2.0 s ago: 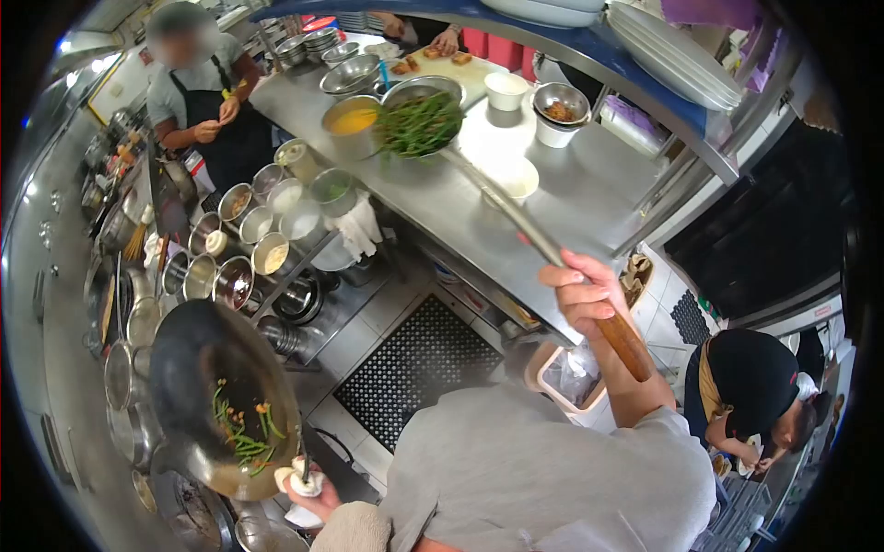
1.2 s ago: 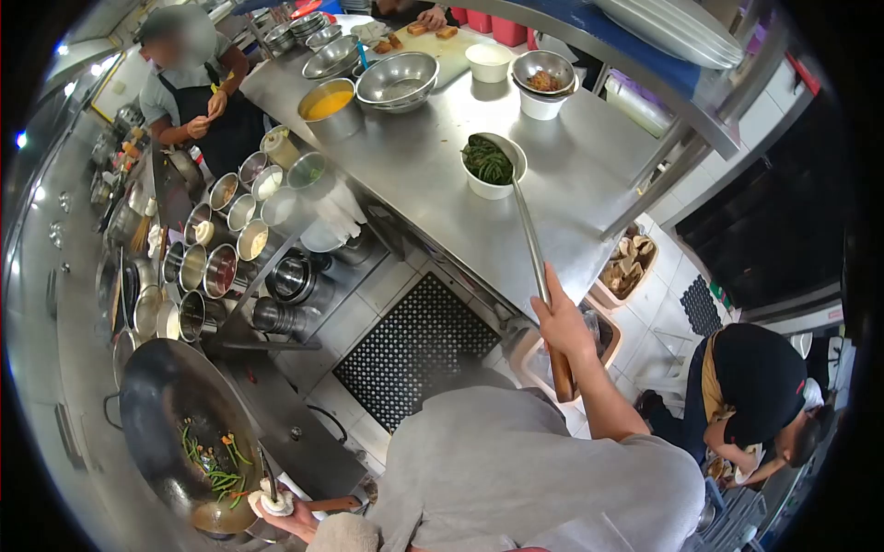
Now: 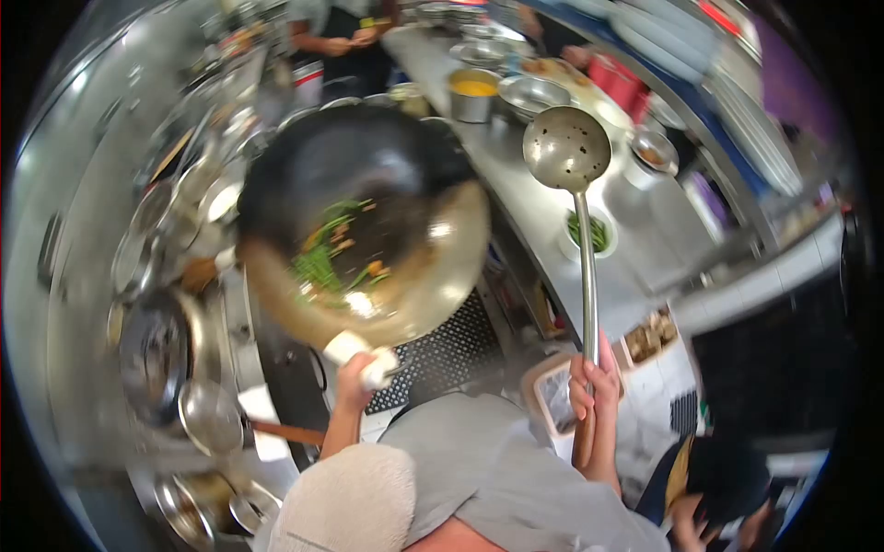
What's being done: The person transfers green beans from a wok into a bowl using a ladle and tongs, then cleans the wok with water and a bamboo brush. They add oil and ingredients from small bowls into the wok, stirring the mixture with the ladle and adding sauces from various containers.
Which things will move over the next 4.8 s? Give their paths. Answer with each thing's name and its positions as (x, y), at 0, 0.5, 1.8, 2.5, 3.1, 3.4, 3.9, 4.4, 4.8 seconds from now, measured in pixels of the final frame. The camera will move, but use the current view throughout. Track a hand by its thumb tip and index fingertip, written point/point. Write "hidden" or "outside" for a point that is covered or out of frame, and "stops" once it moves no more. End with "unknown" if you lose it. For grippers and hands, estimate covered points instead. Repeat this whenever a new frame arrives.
large black wok: (363, 228) (485, 171) (508, 136) (513, 138) (513, 138) (519, 139) (521, 141) (520, 136) (506, 124)
steel ladle with wooden handle: (586, 255) (521, 249) (597, 225) (593, 207) (604, 216) (609, 234) (626, 258) (624, 266) (652, 275)
white folded cloth: (362, 359) (469, 285) (477, 227) (506, 233) (518, 239) (528, 240) (530, 241) (533, 233) (519, 220)
left hand: (368, 356)/(375, 357) (480, 287)/(479, 283) (483, 229)/(487, 226) (514, 232)/(516, 231) (528, 237)/(530, 238) (538, 240)/(538, 238) (538, 239)/(539, 239) (541, 231)/(542, 230) (526, 218)/(527, 217)
right hand: (588, 361)/(593, 320) (565, 320)/(565, 286) (644, 300)/(637, 272) (597, 285)/(608, 255) (609, 292)/(619, 260) (612, 315)/(623, 283) (656, 324)/(653, 297) (642, 334)/(645, 306) (667, 352)/(674, 323)

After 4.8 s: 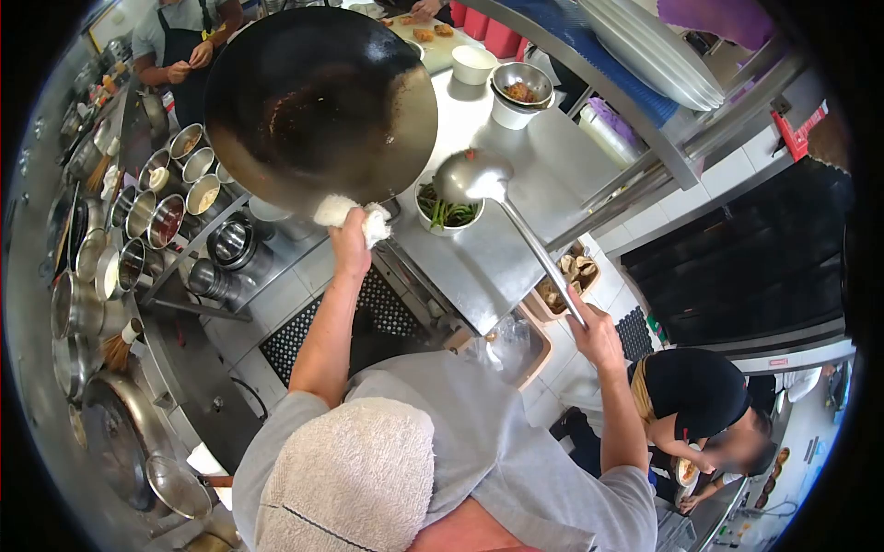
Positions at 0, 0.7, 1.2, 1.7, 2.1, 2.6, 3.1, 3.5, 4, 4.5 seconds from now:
large black wok: (322, 110) (203, 257) (122, 424) (116, 437) stops
steel ladle with wooden handle: (530, 237) (301, 286) (118, 386) (87, 440) (87, 440) (87, 440) (87, 440) (87, 440) (87, 440) hidden
white folded cloth: (352, 218) (241, 380) (152, 449) (119, 438) (223, 509) (274, 541) outside outside (169, 447) (262, 303)
metal tongs with black grips: hidden hidden outside outside outside outside outside (130, 426) (92, 306) (440, 174)
left hand: (361, 212)/(360, 212) (231, 371)/(234, 369) (145, 445)/(144, 440) (112, 444)/(109, 436) (210, 505)/(213, 498) (262, 541)/(265, 536) outside outside (161, 454)/(158, 425) (271, 300)/(274, 296)
right hand: (572, 318)/(572, 286) (351, 326)/(324, 306) (123, 375)/(124, 385) (95, 370)/(98, 388) (183, 525)/(189, 527) outside outside (141, 414)/(144, 410) (113, 314)/(116, 326) (466, 204)/(473, 178)

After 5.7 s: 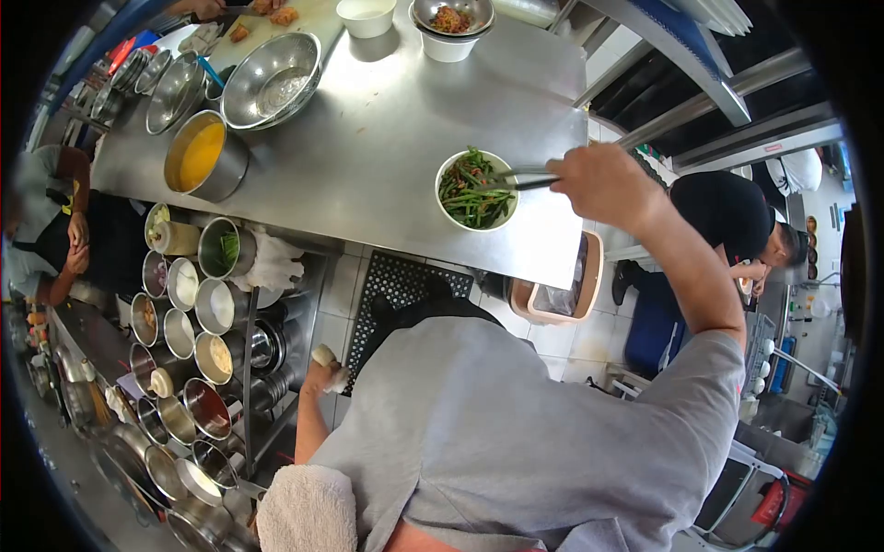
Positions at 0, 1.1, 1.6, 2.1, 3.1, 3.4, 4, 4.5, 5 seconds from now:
white folded cloth: (327, 364) (346, 368) (330, 362) (333, 366) (466, 180) (397, 274) (397, 525) (519, 548) outside
white paper bowl: (477, 190) (477, 190) (477, 190) (477, 190) (475, 133) (459, 96) hidden hidden hidden
metal tongs with black grips: (522, 179) (516, 142) (524, 159) (530, 194) (574, 180) (527, 157) (314, 492) outside outside
left hand: (337, 366)/(335, 363) (357, 369)/(352, 361) (341, 364)/(337, 357) (342, 370)/(338, 363) (464, 192)/(452, 153) (412, 274)/(385, 249) (389, 529)/(381, 514) outside/(505, 548) outside
right hand: (560, 193)/(565, 185) (557, 144)/(557, 153) (565, 173)/(569, 161) (576, 208)/(580, 195) (603, 224)/(596, 213) (559, 170)/(525, 186) (316, 489)/(328, 488) outside outside

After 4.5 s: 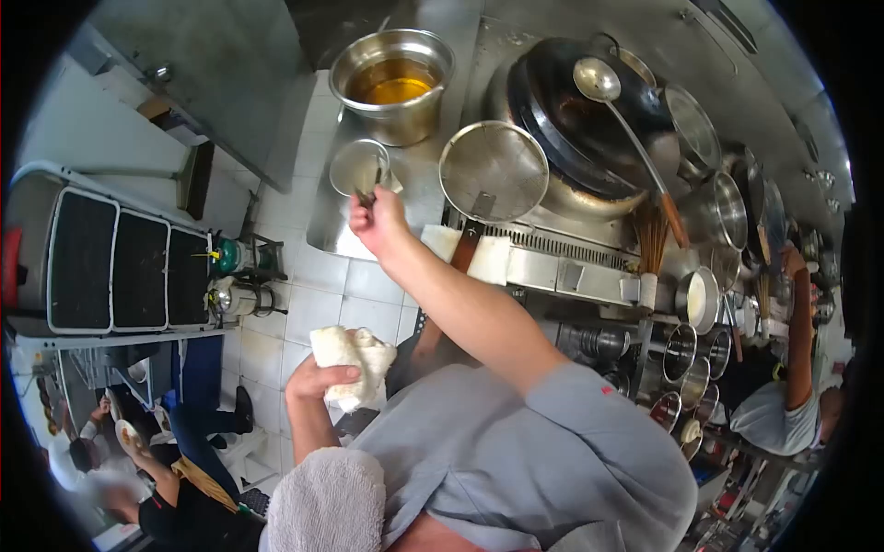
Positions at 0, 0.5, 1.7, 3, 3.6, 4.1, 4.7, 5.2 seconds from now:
steel ladle with wooden handle: (638, 146) (635, 133) (677, 115) (717, 195) (715, 149) (695, 203) (702, 144) (720, 174)
white folded cloth: (352, 366) (401, 315) (483, 343) (646, 207) (638, 204) (538, 230) (433, 321) (480, 302)
mesh strainer with wooden handle: (493, 172) (493, 172) (493, 172) (493, 172) (493, 172) (493, 172) (482, 176) (473, 143)
left hand: (356, 377)/(368, 338) (417, 329)/(406, 290) (502, 356)/(483, 349) (643, 224)/(643, 190) (632, 218)/(633, 185) (552, 234)/(547, 221) (441, 310)/(450, 304) (482, 311)/(471, 297)
right hand: (379, 181)/(355, 192) (651, 154)/(659, 150) (665, 97)/(670, 106) (737, 241)/(733, 233) (740, 158)/(738, 162) (729, 253)/(709, 234) (714, 151)/(714, 154) (751, 206)/(736, 188)

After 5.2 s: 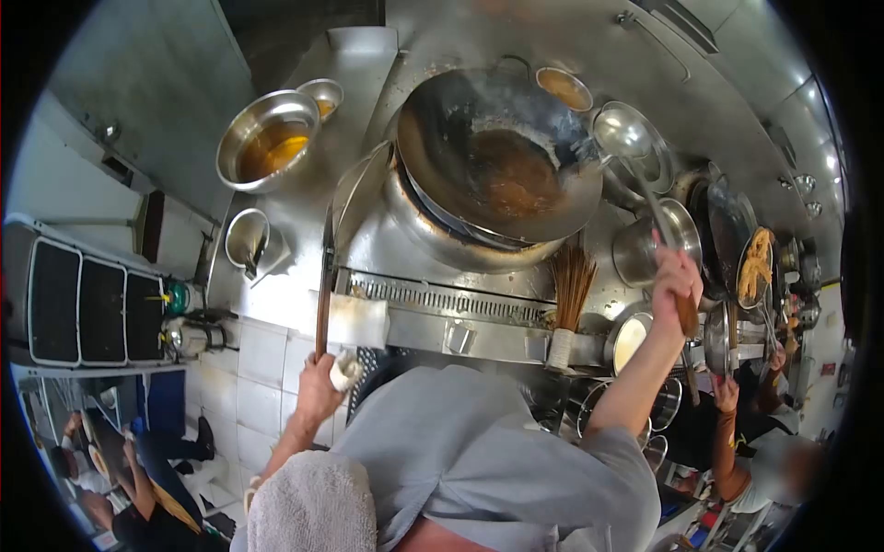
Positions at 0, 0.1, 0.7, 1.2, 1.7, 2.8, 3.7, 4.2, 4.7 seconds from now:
steel ladle with wooden handle: (653, 207) (644, 224) (517, 230) (435, 190) (454, 228) (415, 187) (425, 193) (411, 180) (413, 183)
white folded cloth: (343, 370) (327, 378) (385, 323) (416, 286) (400, 265) (349, 250) (379, 280) (363, 276) (362, 278)
mesh strainer with wooden handle: (359, 200) (348, 206) (363, 224) stops
bamboo wok brush: (569, 301) (569, 301) (569, 301) (572, 303) (525, 144) (630, 100) (561, 174) (624, 137) (649, 122)
left hand: (345, 378)/(332, 365) (336, 387)/(328, 370) (377, 317)/(424, 293) (441, 293)/(438, 273) (387, 238)/(436, 245) (337, 262)/(348, 236) (369, 290)/(375, 269) (365, 289)/(360, 267) (371, 292)/(365, 277)
right hand: (684, 251)/(662, 230) (667, 278)/(647, 258) (537, 284)/(517, 285) (560, 348)/(590, 332) (575, 214)/(583, 169) (651, 160)/(664, 135) (595, 228)/(602, 192) (645, 195)/(652, 162) (673, 212)/(679, 168)

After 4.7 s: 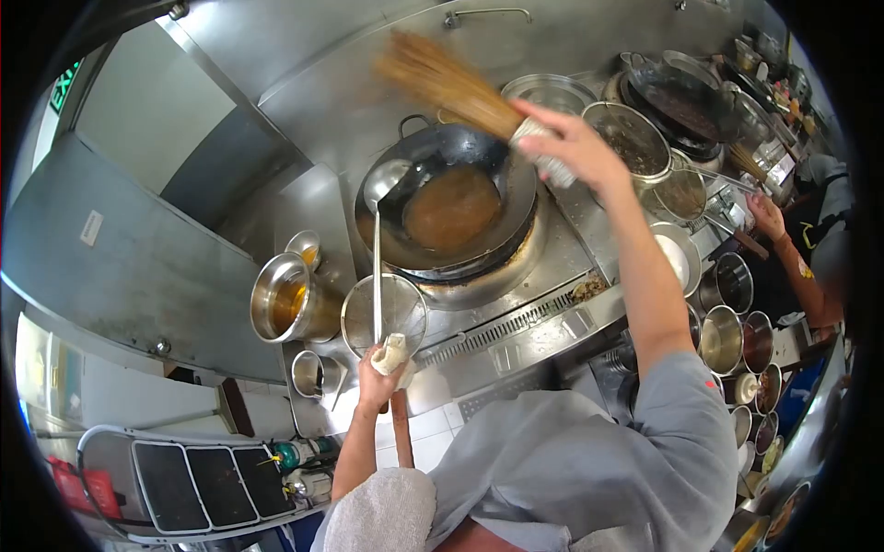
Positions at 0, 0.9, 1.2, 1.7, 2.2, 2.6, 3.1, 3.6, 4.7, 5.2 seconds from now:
steel ladle with wooden handle: (377, 269) (378, 275) (383, 277) (401, 265) (400, 264) (282, 300) (273, 306) (252, 333) stops
white folded cloth: (391, 355) (389, 367) (392, 368) (399, 312) (418, 335) (314, 369) (291, 359) (233, 388) (278, 387) (488, 271)
bamboo wok brush: (470, 99) (477, 164) (450, 165) (433, 221) (461, 123) (424, 203) (412, 194) (433, 190) (461, 227) (413, 225)
left hand: (403, 361)/(393, 353) (403, 369)/(399, 357) (406, 370)/(402, 355) (391, 296)/(408, 293) (426, 350)/(413, 327) (327, 377)/(306, 362) (297, 355)/(293, 352) (232, 400)/(237, 388) (282, 369)/(291, 352) (482, 292)/(479, 270)
right hand: (523, 144)/(512, 107) (507, 176)/(502, 155) (494, 179)/(488, 145) (468, 224)/(452, 202) (499, 151)/(496, 126) (493, 199)/(455, 169) (442, 205)/(436, 184) (456, 204)/(458, 182) (486, 221)/(472, 203) (449, 233)/(443, 210)

